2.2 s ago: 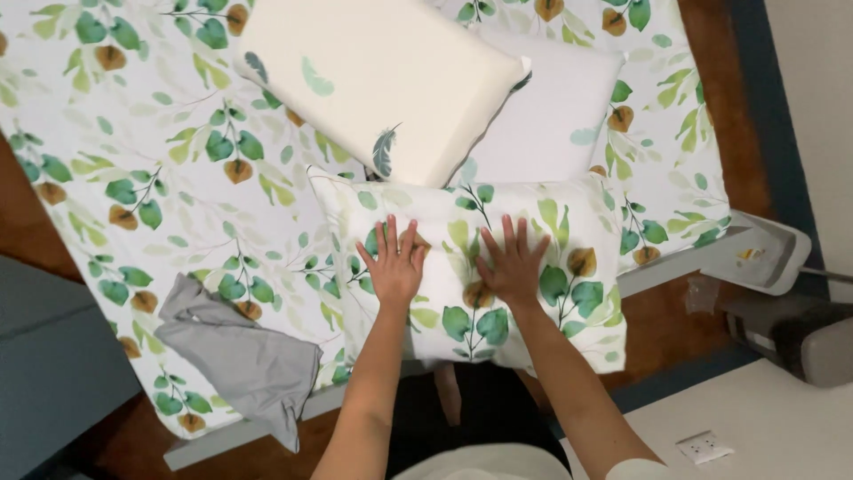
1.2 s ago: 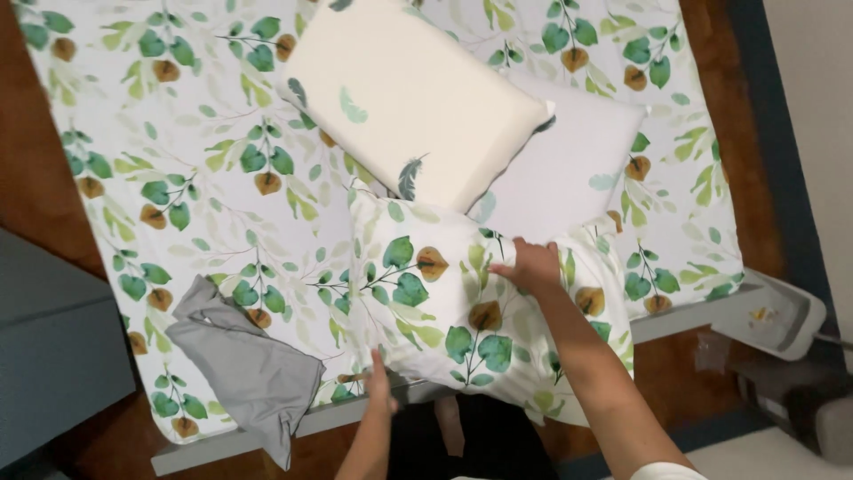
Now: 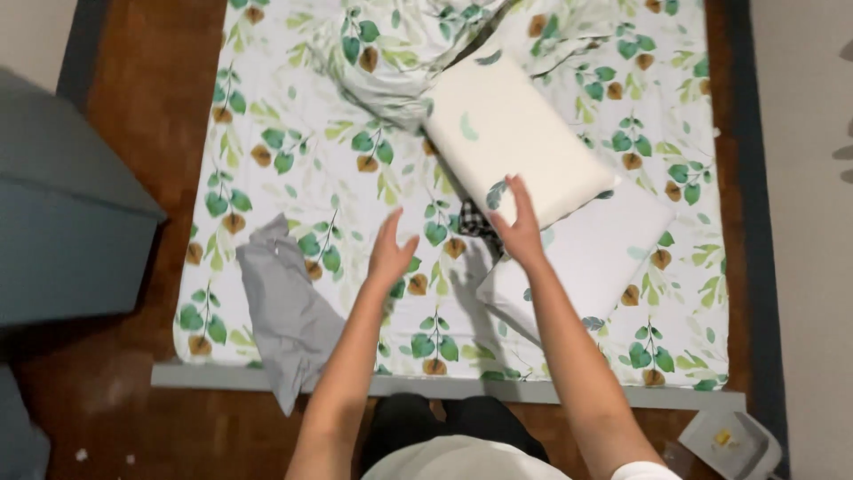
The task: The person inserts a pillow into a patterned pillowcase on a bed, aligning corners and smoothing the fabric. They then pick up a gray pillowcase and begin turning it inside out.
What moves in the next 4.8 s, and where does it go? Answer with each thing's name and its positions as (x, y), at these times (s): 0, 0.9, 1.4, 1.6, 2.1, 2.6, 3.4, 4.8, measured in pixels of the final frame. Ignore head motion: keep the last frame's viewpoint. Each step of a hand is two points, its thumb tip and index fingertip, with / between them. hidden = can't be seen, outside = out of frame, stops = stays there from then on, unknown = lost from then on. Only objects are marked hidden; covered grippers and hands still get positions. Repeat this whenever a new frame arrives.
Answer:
gray pillowcase: (291, 320) (364, 183) (378, 218) (388, 297) outside outside outside outside
left hand: (418, 240)/(402, 210) (351, 279)/(325, 252) (420, 290)/(423, 285) (430, 286)/(420, 310) (559, 324)/(532, 254) (523, 252)/(527, 256) (568, 315)/(576, 262) (581, 279)/(606, 277)
right hand: (490, 215)/(508, 176) (433, 283)/(434, 260) (435, 280)/(429, 263) (481, 257)/(476, 247) (599, 314)/(590, 316) outside/(852, 323) (691, 319)/(679, 319) (572, 267)/(581, 246)

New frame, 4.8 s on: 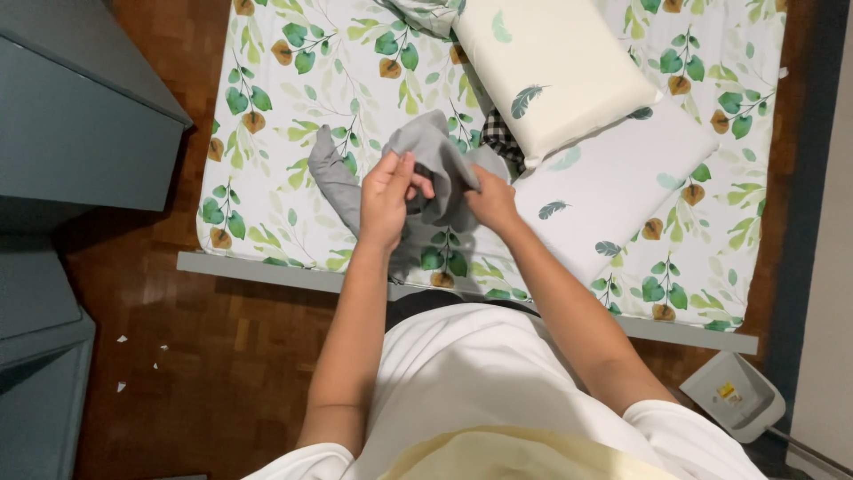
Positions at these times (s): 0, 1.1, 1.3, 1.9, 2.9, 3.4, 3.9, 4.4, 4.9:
gray pillowcase: (437, 171) (444, 217) (442, 220) (442, 207) (448, 244) (471, 221) (474, 221) (450, 237) (483, 214)
left hand: (407, 155)/(425, 149) (414, 194)/(422, 208) (423, 197)/(431, 213) (355, 203)/(355, 196) (448, 190)/(459, 199) (479, 205)/(446, 190) (424, 204)/(430, 201) (450, 195)/(452, 209) (419, 223)/(429, 212)
right hand: (464, 193)/(463, 176) (478, 191)/(467, 181) (460, 200)/(468, 163) (544, 173)/(536, 162) (448, 236)/(451, 202) (496, 186)/(481, 185) (533, 169)/(521, 173) (479, 214)/(474, 209) (546, 163)/(530, 157)

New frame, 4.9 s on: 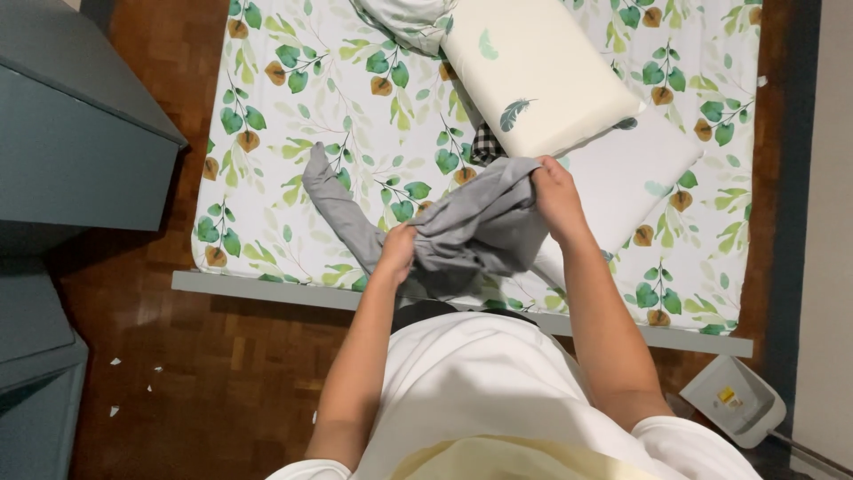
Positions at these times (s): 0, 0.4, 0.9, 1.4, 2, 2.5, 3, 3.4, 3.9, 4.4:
gray pillowcase: (477, 224) (442, 253) (484, 222) (495, 212) (464, 227) (459, 185) (462, 192) (445, 236) (461, 187) (440, 213)
left hand: (415, 235)/(424, 224) (442, 221)/(448, 218) (485, 233)/(454, 209) (516, 233)/(481, 222) (435, 213)/(429, 210) (413, 226)/(400, 213) (480, 236)/(458, 223) (431, 269)/(427, 265) (448, 274)/(420, 205) (429, 209)/(447, 192)
right hand: (537, 173)/(521, 168) (464, 244)/(452, 217) (499, 186)/(487, 198) (525, 155)/(516, 194) (481, 210)/(497, 169) (514, 161)/(522, 182) (458, 215)/(481, 209) (484, 229)/(481, 223) (475, 184)/(481, 200) (463, 220)/(478, 190)

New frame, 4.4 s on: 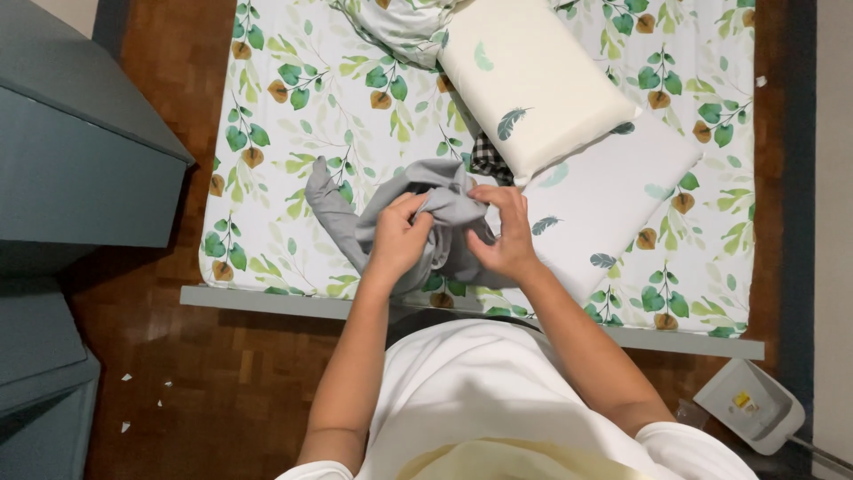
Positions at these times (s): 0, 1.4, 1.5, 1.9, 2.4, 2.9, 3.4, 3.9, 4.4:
gray pillowcase: (437, 220) (458, 226) (461, 222) (428, 224) (427, 209) (413, 222) (460, 236) (452, 219) (476, 242)
left hand: (427, 217)/(443, 199) (423, 248)/(425, 247) (422, 238)/(430, 213) (425, 210)/(433, 198) (424, 223)/(420, 203) (433, 222)/(412, 206) (436, 232)/(439, 235) (388, 227)/(396, 230) (457, 232)/(465, 200)
right hand: (461, 227)/(474, 197) (486, 178)/(502, 192) (487, 182)/(505, 195) (434, 263)/(465, 222) (450, 226)/(470, 181) (461, 226)/(449, 220) (461, 238)/(458, 203) (508, 199)/(502, 187) (480, 223)/(479, 205)

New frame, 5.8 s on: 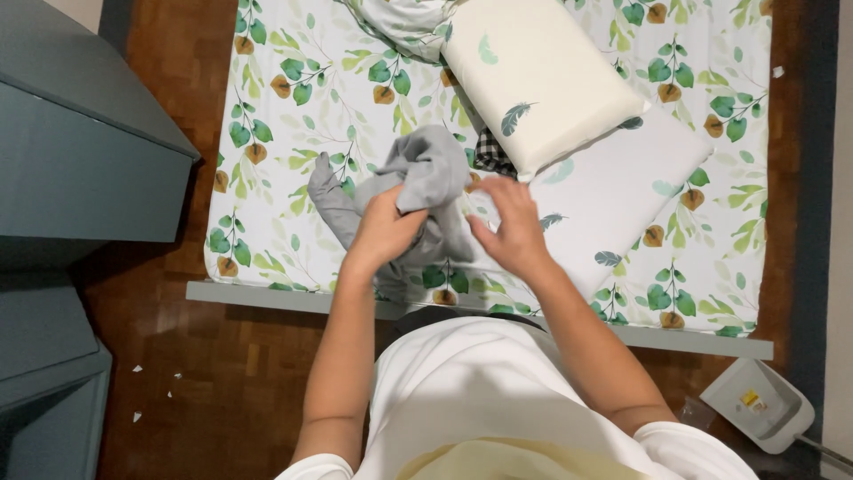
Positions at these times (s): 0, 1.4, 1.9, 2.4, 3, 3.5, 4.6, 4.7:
gray pillowcase: (424, 193) (450, 192) (484, 214) (484, 213) (434, 192) (420, 203) (422, 207) (428, 211)
left hand: (431, 210)/(425, 202) (439, 205)/(453, 186) (451, 232)/(436, 203) (417, 205)/(430, 179) (408, 188)/(412, 168) (358, 197)/(329, 189) (407, 178)/(434, 157) (420, 185)/(450, 166)
right hand: (468, 219)/(471, 184) (469, 172)/(476, 157) (495, 156)/(494, 161) (514, 154)/(524, 135) (462, 209)/(486, 189) (502, 165)/(482, 156) (439, 258)/(452, 164) (432, 221)/(456, 163)

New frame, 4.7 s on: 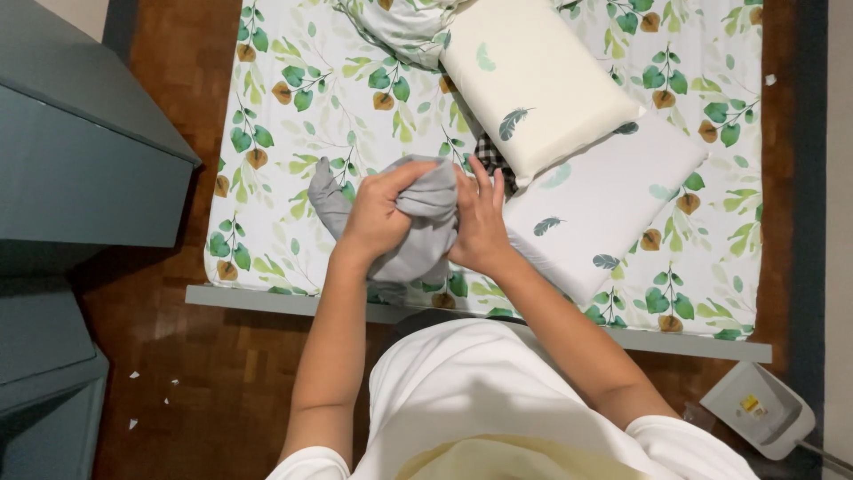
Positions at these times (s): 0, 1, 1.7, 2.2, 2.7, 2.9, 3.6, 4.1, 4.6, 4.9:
gray pillowcase: (424, 216) (417, 223) (467, 199) (451, 196) (424, 210) (452, 195) (442, 224) (440, 251) (451, 235) (442, 240)
left hand: (416, 191)/(445, 171) (382, 193)/(390, 168) (425, 270)/(404, 230) (433, 197)/(437, 171) (407, 198)/(384, 177) (420, 229)/(384, 173) (375, 227)/(385, 193) (343, 205)/(345, 178) (385, 227)/(399, 215) (377, 231)/(395, 221)
right hand: (428, 226)/(451, 170) (446, 266)/(453, 213) (519, 148)/(530, 150) (450, 214)/(457, 172) (448, 205)/(469, 205) (490, 168)/(506, 170) (506, 174)/(520, 175) (509, 274)/(479, 248) (490, 256)/(475, 228) (479, 222)/(483, 210)

